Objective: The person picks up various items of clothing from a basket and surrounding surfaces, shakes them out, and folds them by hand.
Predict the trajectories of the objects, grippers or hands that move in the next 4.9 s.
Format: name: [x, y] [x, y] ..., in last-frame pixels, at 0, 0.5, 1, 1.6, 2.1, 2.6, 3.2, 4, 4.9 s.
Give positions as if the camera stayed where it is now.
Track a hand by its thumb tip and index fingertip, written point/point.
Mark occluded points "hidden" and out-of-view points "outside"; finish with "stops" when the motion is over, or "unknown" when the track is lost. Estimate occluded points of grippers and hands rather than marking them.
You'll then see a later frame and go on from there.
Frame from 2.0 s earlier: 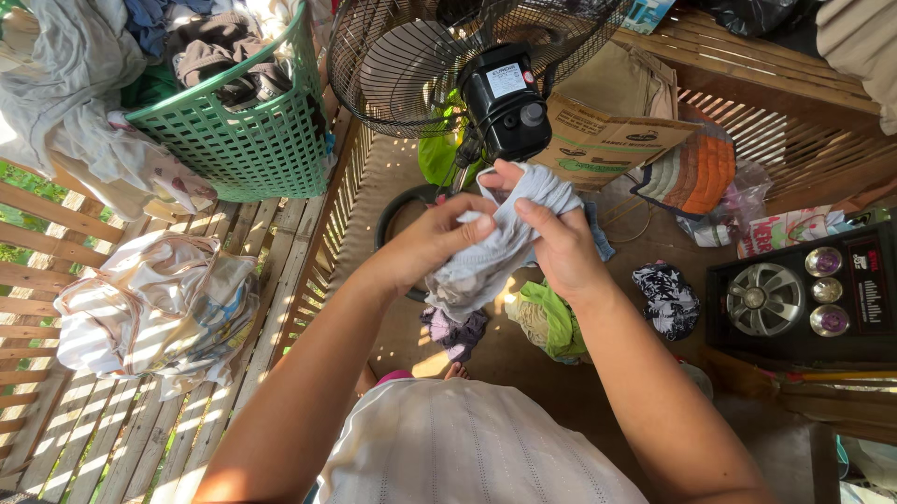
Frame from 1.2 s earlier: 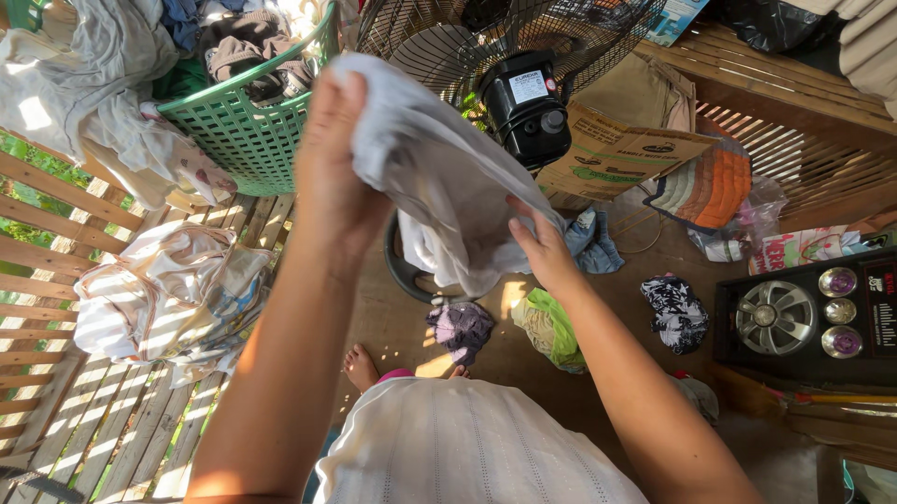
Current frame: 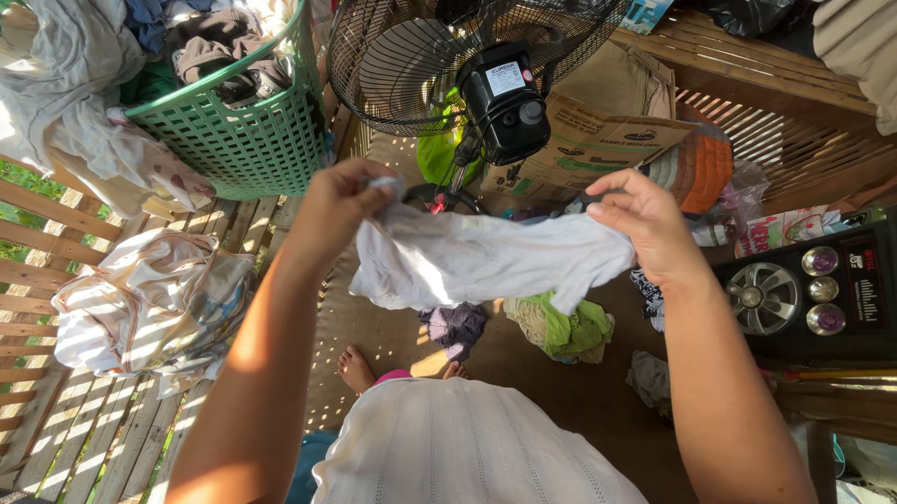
pale blue-grey small garment: [484, 256] [505, 264] [520, 235] [615, 235] [584, 290] [537, 322] [596, 327] [522, 308] [522, 308]
left hand: [389, 187]/[394, 174] [523, 221]/[537, 203] [483, 248]/[487, 191] [489, 277]/[484, 265] [571, 274]/[567, 260] [596, 307]/[608, 294] [627, 317]/[633, 304] [552, 249]/[553, 221] [413, 205]/[406, 172]
right hand: [594, 211]/[594, 195] [534, 254]/[533, 196] [560, 228]/[544, 200] [715, 230]/[719, 174] [654, 305]/[677, 279] [657, 345]/[685, 335] [670, 365]/[691, 356] [614, 293]/[640, 266] [459, 210]/[470, 164]

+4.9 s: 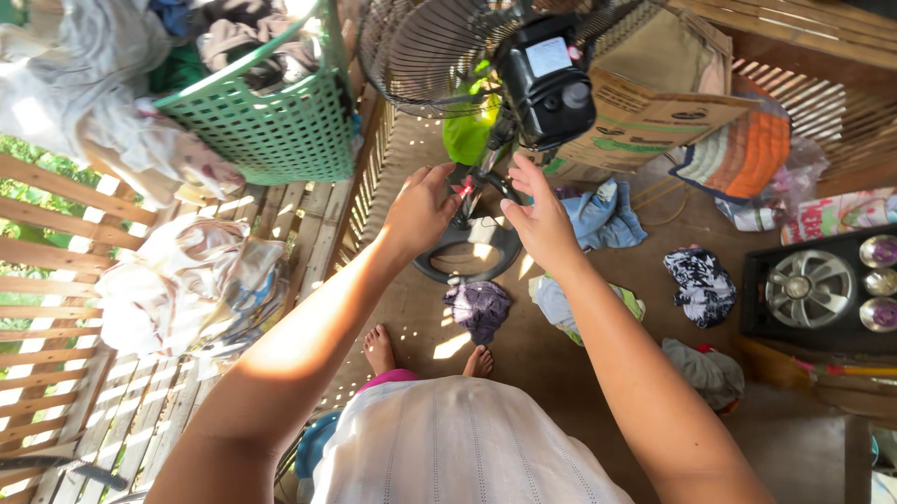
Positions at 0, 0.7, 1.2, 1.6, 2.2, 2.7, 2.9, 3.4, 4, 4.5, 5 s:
small white T-shirt: hidden outside outside outside outside outside outside outside outside outside [466, 152]
left hand: [457, 198]/[450, 162] [381, 125]/[377, 74] [271, 23]/outside [292, 52]/outside outside outside outside outside outside outside [522, 132]/[536, 116]
right hand: [504, 204]/[518, 156] [445, 150]/[462, 95] [373, 96]/[386, 28] [316, 73]/[307, 8] [324, 85]/[316, 9] [355, 60]/outside [362, 51]/outside [369, 44]/outside outside outside [516, 171]/[529, 139]

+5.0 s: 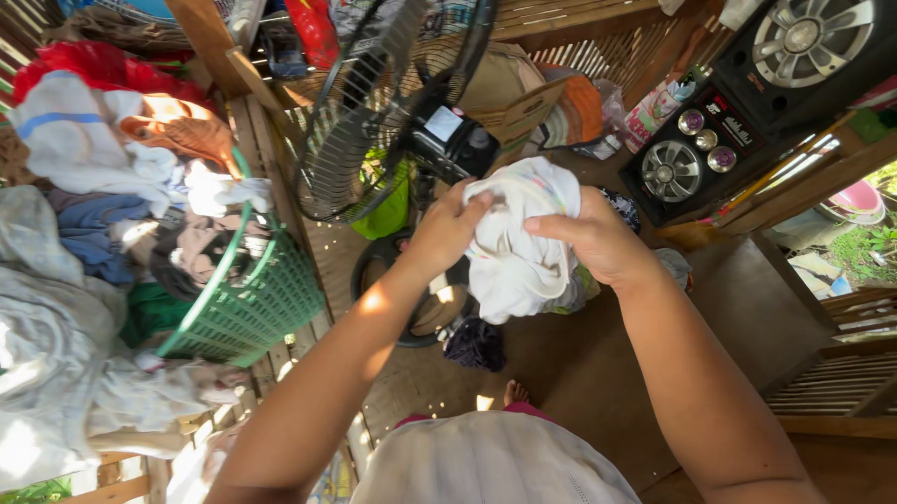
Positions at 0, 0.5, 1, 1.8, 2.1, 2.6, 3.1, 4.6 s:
small white T-shirt: [519, 238] [621, 259] [696, 227] [714, 251] [718, 240] [703, 239] [710, 255] [632, 272]
left hand: [486, 196]/[477, 179] [549, 202]/[559, 208] [681, 181]/[687, 175] [600, 255]/[580, 244] [605, 277]/[575, 273] [606, 225]/[639, 213] [595, 204]/[663, 208] [556, 298]/[546, 263]
right hand: [532, 225]/[514, 198] [599, 249]/[588, 244] [633, 246]/[650, 220] [753, 214]/[719, 201] [782, 196]/[717, 179] [680, 227]/[638, 226] [633, 230]/[601, 225] [649, 285]/[649, 284]

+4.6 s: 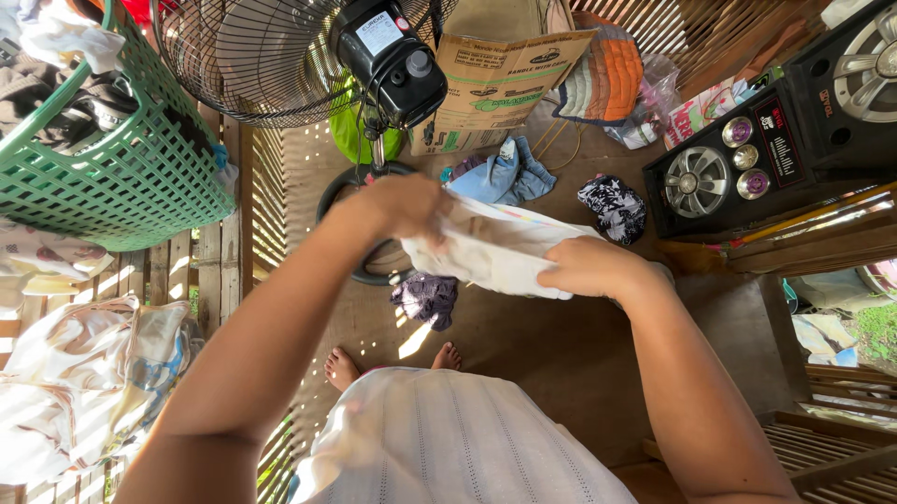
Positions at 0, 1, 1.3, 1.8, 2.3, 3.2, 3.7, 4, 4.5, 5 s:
small white T-shirt: [498, 249] [506, 221] [506, 210] [478, 206] [423, 202] [455, 223] [449, 236] [451, 228] [455, 207] [444, 209]
left hand: [434, 257]/[445, 218] [418, 130]/[475, 194] [462, 155]/[496, 171] [453, 156]/[467, 131] [316, 94]/[315, 81] [382, 175]/[409, 209] [402, 188]/[453, 212] [417, 215]/[430, 200] [420, 138]/[396, 73] [497, 124]/[489, 31]
right hand: [548, 277]/[556, 277] [567, 172]/[507, 149] [572, 177]/[503, 149] [544, 214]/[533, 202] [509, 288]/[511, 251] [515, 212]/[454, 173] [513, 206]/[452, 183] [505, 196]/[481, 184] [549, 174]/[500, 167] [419, 281]/[419, 263]

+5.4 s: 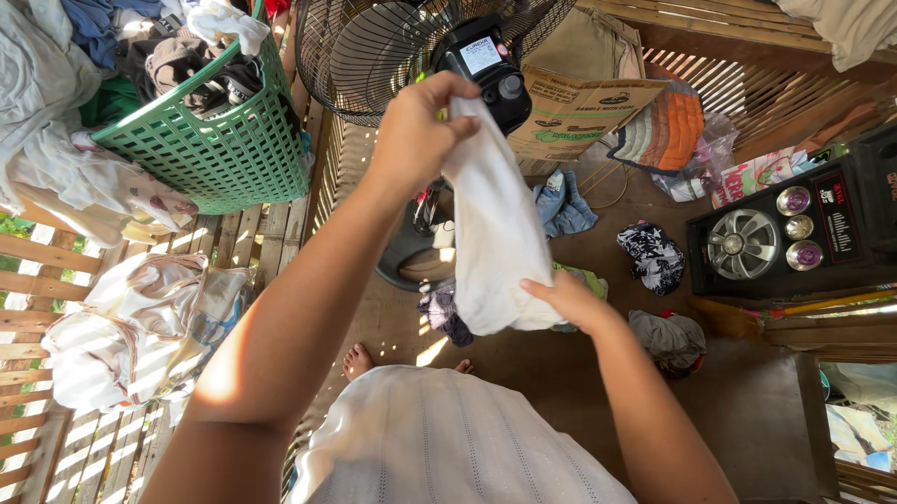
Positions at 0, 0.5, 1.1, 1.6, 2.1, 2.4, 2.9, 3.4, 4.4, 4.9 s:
small white T-shirt: [498, 224] [517, 269] [532, 247] [535, 240] [567, 239] [574, 228] [540, 228] [511, 189] [461, 215] [386, 209]
left hand: [475, 123]/[473, 92] [495, 172]/[497, 180] [503, 183]/[500, 196] [475, 161]/[469, 188] [467, 268]/[465, 247] [406, 194]/[409, 190] [419, 135]/[416, 84] [465, 126]/[457, 32] [439, 271]/[443, 233] [301, 197]/[304, 186]
right hand: [524, 286]/[537, 286] [590, 209]/[549, 198] [589, 203]/[572, 193] [592, 216]/[581, 193] [657, 196]/[638, 171] [699, 198]/[677, 165] [651, 206]/[634, 187] [602, 220]/[586, 216] [490, 215]/[475, 160] [470, 214]/[475, 148]

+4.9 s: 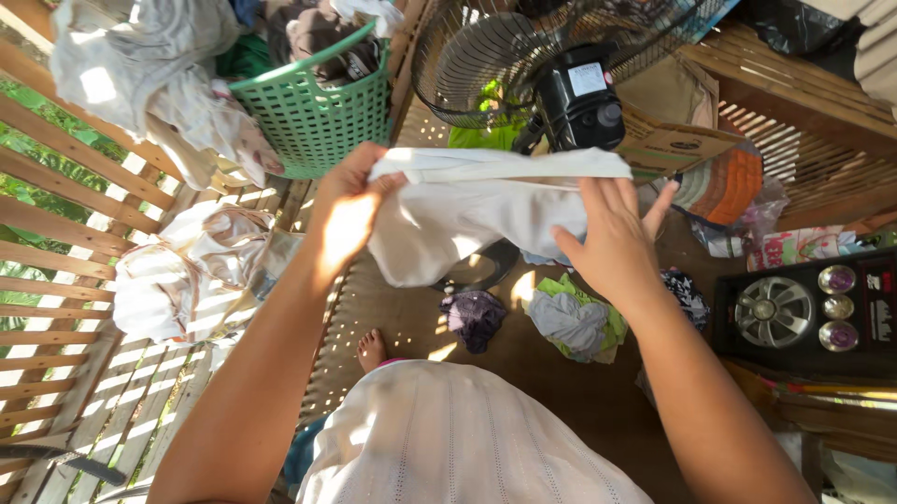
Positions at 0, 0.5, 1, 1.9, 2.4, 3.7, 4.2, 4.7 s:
small white T-shirt: [476, 207] [342, 223] [123, 226] [185, 297] [229, 288] [174, 253] stops
greyish-white patterned garment: [161, 49] [161, 49] [161, 49] [161, 49] [161, 49] outside outside [334, 90]
left hand: [401, 176]/[405, 166] [235, 136]/[227, 135] outside [104, 260]/[61, 241] [266, 297]/[237, 276] [230, 68]/[183, 5] outside [257, 14]/[325, 27]
right hand: [553, 232]/[580, 170] [491, 198]/[509, 189] [352, 146]/[350, 129] [248, 230]/[227, 191] [258, 223]/[238, 186] [371, 158]/[369, 102] [358, 151]/[356, 94] [412, 103]/[392, 89]

